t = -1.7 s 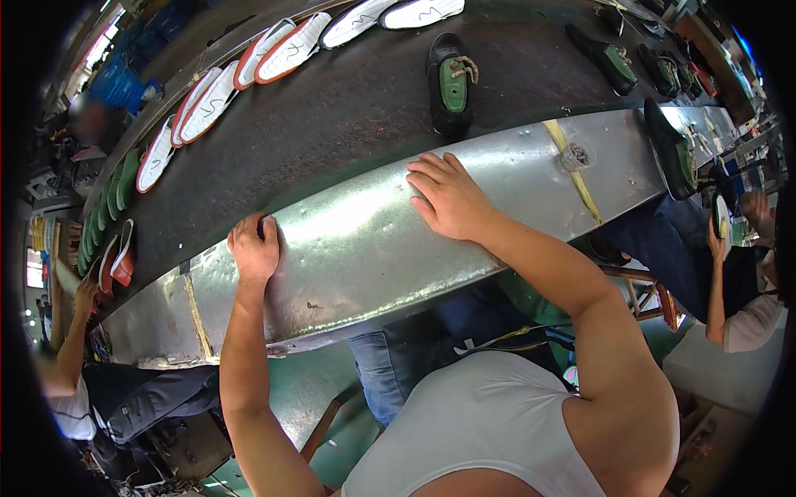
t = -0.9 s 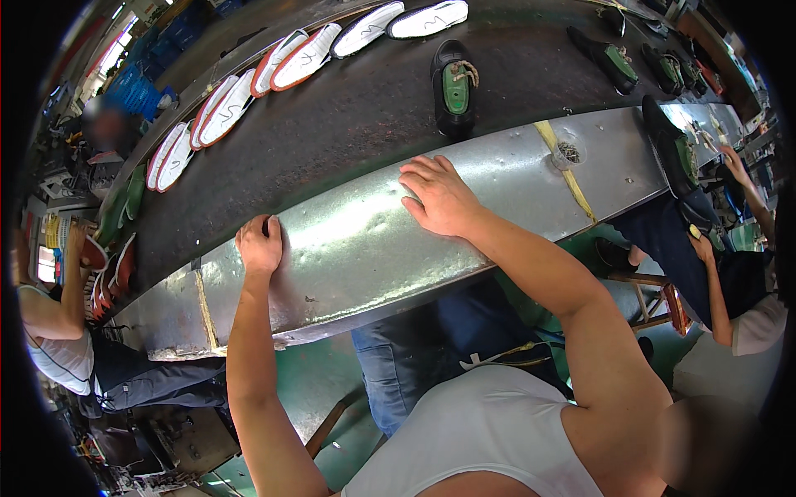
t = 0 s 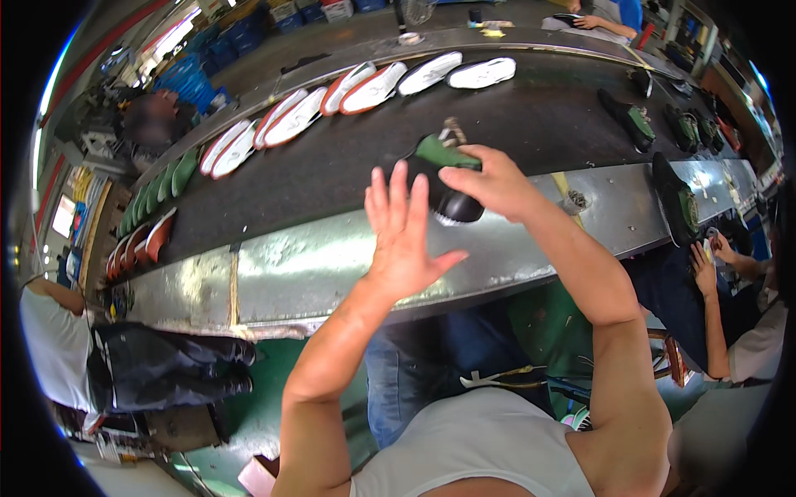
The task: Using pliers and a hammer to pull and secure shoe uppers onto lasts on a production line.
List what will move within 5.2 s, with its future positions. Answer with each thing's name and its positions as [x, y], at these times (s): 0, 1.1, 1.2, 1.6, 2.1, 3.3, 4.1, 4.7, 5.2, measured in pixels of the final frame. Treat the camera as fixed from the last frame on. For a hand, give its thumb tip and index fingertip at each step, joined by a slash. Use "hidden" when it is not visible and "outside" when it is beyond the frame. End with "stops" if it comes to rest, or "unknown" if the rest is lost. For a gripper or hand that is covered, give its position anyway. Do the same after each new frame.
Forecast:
black shoe on green last: [435, 176] [349, 293] [359, 296] [469, 186] [525, 132] [543, 151] stops
orange shoe marked S: [295, 118] [295, 118] [295, 118] [295, 118] [295, 118] [312, 271] [456, 413] [459, 405] [450, 401]
orange shoe marked S: [279, 113] [279, 113] [279, 113] [279, 113] [279, 113] [262, 267] [283, 323] stops
metal lasting pliers with hammer head: [495, 378] [495, 378] [495, 378] [495, 378] [495, 378] [495, 378] [480, 342] [462, 303] [487, 363]
left hand: [446, 247]/[417, 178] [392, 315]/[325, 264] [417, 318]/[341, 264] [385, 258]/[348, 228] [310, 139]/[280, 141] [314, 299]/[281, 261] [456, 379]/[440, 342] [453, 373]/[445, 336] [437, 371]/[441, 332]
right hand: [448, 173]/[447, 159] [393, 302]/[373, 256] [408, 311]/[390, 251] [528, 161]/[516, 162] [529, 165]/[545, 140] [484, 335]/[489, 323] [473, 384]/[478, 356] [464, 341]/[465, 327] [489, 390]/[483, 387]

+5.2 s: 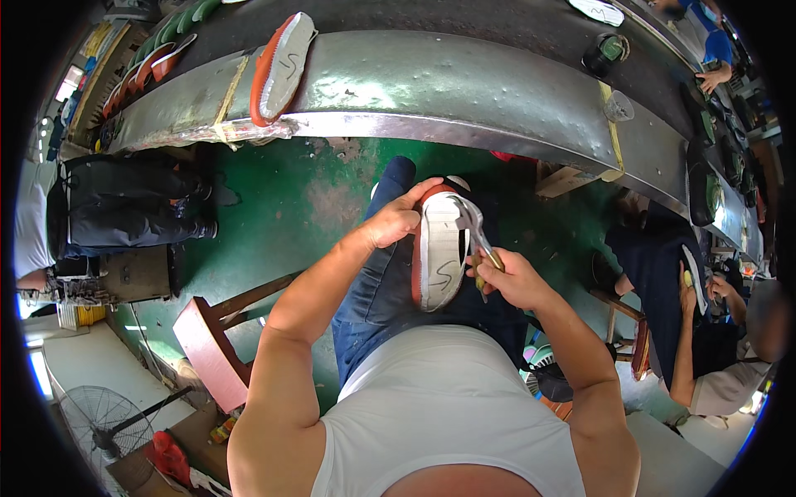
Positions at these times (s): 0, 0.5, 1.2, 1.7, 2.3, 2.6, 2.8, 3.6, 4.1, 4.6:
orange shoe marked S: [439, 248] [433, 242] [432, 237] [438, 241] [451, 250] [447, 242] [446, 239] [444, 236] [435, 215] [443, 253]
metal lasting pliers with hammer head: [480, 237] [464, 223] [463, 219] [464, 213] [470, 276] [452, 275] [458, 254] [450, 222] [507, 257] [501, 268]
left hand: [427, 220]/[443, 181] [420, 216]/[444, 182] [439, 194]/[441, 182] [427, 245]/[423, 216] [440, 287]/[422, 238] [421, 246]/[423, 238] [421, 245]/[418, 233] [442, 264]/[449, 233] [414, 248]/[427, 188] [444, 250]/[435, 226]
right hand: [479, 262]/[471, 260] [468, 252]/[468, 254] [478, 254]/[486, 257] [457, 247]/[477, 241] [487, 293]/[485, 266] [473, 296]/[475, 280] [478, 274]/[483, 257] [473, 238]/[483, 238] [509, 271]/[503, 273] [504, 299]/[503, 281]

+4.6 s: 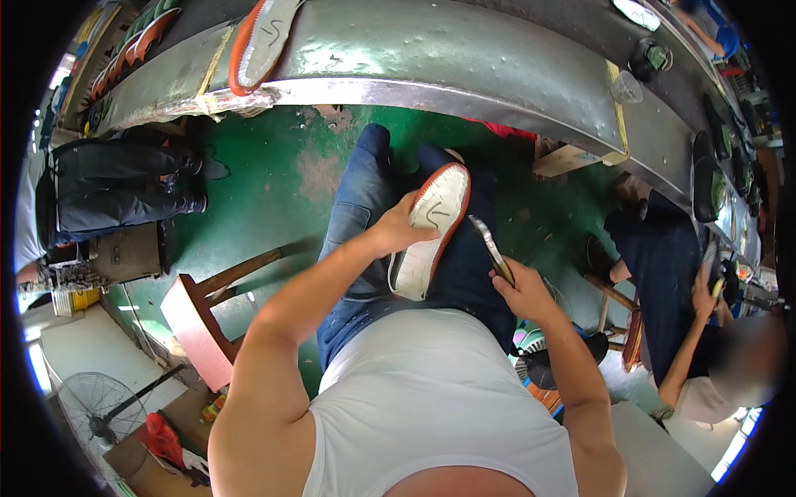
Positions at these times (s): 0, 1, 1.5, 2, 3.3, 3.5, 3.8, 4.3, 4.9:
orange shoe marked S: [430, 230] [430, 227] [428, 228] [431, 229] [426, 232] [407, 169] outside outside outside
orange shoe marked S: [262, 42] [262, 42] [262, 42] [262, 42] [262, 42] [262, 42] [262, 42] [262, 42] [364, 208]
metal lasting pliers with hammer head: [493, 250] [450, 234] [473, 240] [447, 226] [476, 243] [485, 252] [476, 238] [486, 236] [473, 228]
left hand: [433, 225]/[425, 200] [421, 224]/[411, 200] [417, 227]/[424, 198] [424, 230]/[406, 198] [411, 261]/[406, 221] [368, 210]/[372, 153] outside outside [366, 177]/[352, 131]
right hand: [495, 280]/[494, 261] [460, 258]/[464, 245] [474, 254]/[469, 262] [456, 239]/[468, 242] [480, 259]/[478, 268] [486, 261]/[482, 271] [481, 253]/[477, 264] [492, 248]/[481, 262] [471, 256]/[477, 250]

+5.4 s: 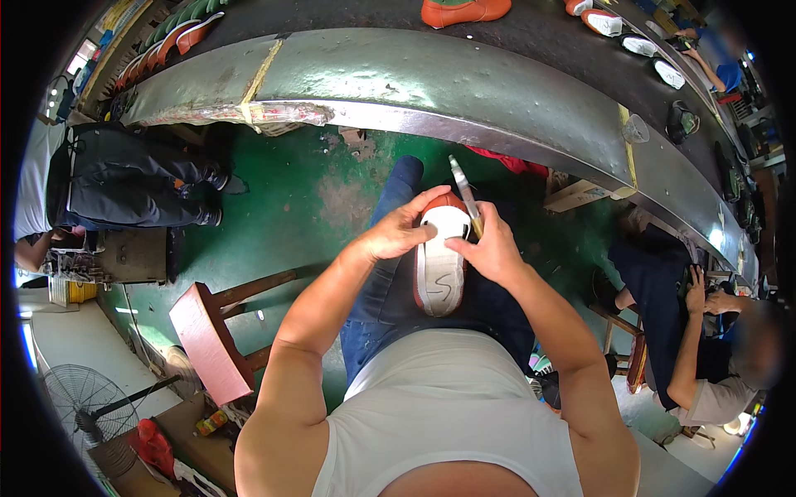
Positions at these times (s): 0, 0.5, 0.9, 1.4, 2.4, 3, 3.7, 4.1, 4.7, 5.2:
orange shoe marked S: [440, 255] [455, 256] [462, 258] [446, 254] [438, 253] [455, 253] [464, 252] [462, 245] [464, 244] [472, 235]
metal lasting pliers with hammer head: [466, 196] [456, 208] [467, 213] [487, 245] [462, 216] [488, 237] [477, 268] [474, 259] [491, 210] [519, 257]
left hand: [434, 228]/[446, 188] [456, 232]/[475, 192] [483, 228]/[486, 197] [452, 206]/[455, 187] [433, 218]/[435, 188] [435, 270]/[434, 221] [445, 240]/[449, 236] [440, 233]/[441, 227] [462, 246]/[468, 216] [439, 273]/[442, 221]
right hand: [460, 234]/[475, 207] [494, 223]/[487, 197] [496, 214]/[498, 195] [488, 267]/[483, 265] [470, 238]/[477, 240] [479, 266]/[484, 251] [492, 288]/[496, 275] [498, 279]/[497, 255] [496, 237]/[501, 237] [508, 276]/[509, 267]

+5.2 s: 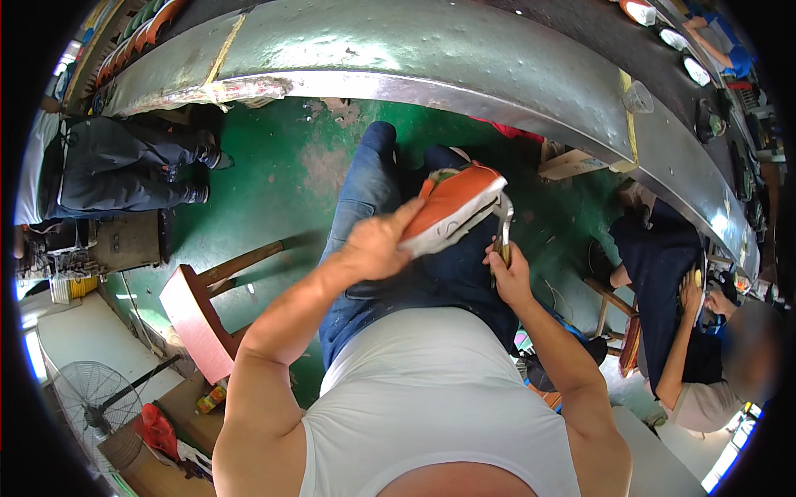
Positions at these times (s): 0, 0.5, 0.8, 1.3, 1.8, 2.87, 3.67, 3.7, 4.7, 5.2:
orange shoe marked S: [450, 209] [438, 226] [440, 231] [437, 230] [437, 231] [441, 232] [448, 230] [449, 230] [426, 104] [423, 106]
metal lasting pliers with hammer head: [504, 232] [497, 240] [464, 237] [459, 241] [487, 245] [463, 274] [479, 249] [476, 240] [479, 278] [479, 278]
left hand: [411, 251]/[414, 195] [457, 155]/[450, 163] [421, 204]/[440, 207] [433, 205]/[431, 195] [450, 208]/[442, 199] [451, 231]/[438, 206] [443, 266]/[419, 218] [444, 266]/[420, 218] [382, 104]/[443, 103] [383, 107]/[444, 104]
right hand: [491, 253]/[493, 243] [499, 270]/[500, 255] [483, 263]/[482, 239] [455, 260]/[462, 253] [494, 252]/[487, 262] [476, 290]/[477, 278] [488, 287]/[489, 289] [483, 279]/[485, 278] [469, 205]/[481, 163] [450, 205]/[441, 189]

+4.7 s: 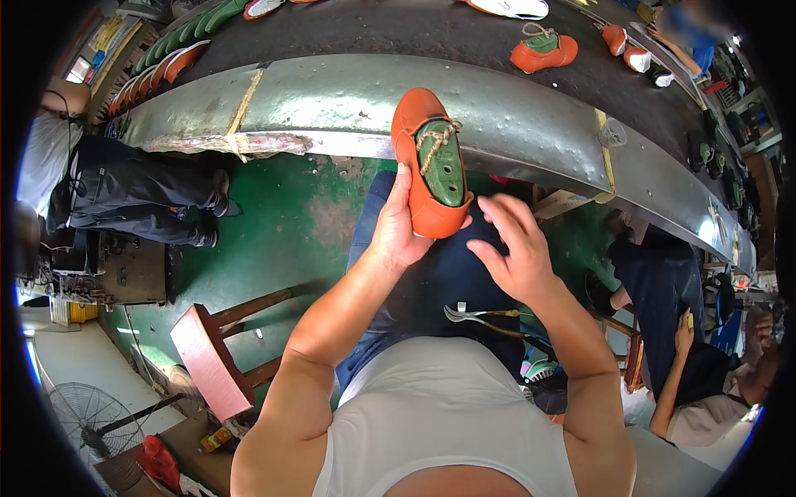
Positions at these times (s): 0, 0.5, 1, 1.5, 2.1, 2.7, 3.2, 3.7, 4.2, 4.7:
orange shoe marked S: [430, 162] [428, 163] [426, 166] [435, 122] [524, 45] stops
orange shoe marked N: hidden hidden outside outside outside outside outside [367, 121] [452, 276] [448, 266]
metal lasting pliers with hammer head: [481, 318] [481, 318] [481, 318] [481, 318] [481, 318] [481, 318] [481, 318] [481, 318] [467, 321] [494, 286]
left hand: [396, 164]/[445, 160] [397, 166]/[445, 162] [388, 175]/[434, 172] [404, 107]/[446, 120] [476, 13]/[471, 22] outside/[304, 3] outside/[366, 7] [356, 204]/[343, 159] [466, 291]/[448, 241] [452, 231]/[447, 197]
right hand: [470, 246]/[478, 211] [455, 246]/[448, 233] [417, 167]/[408, 157] [531, 145]/[546, 129] [538, 163]/[553, 137] [543, 161]/[560, 137] [540, 167]/[554, 136] [531, 172]/[543, 151] [491, 345]/[494, 317] [498, 315]/[496, 310]

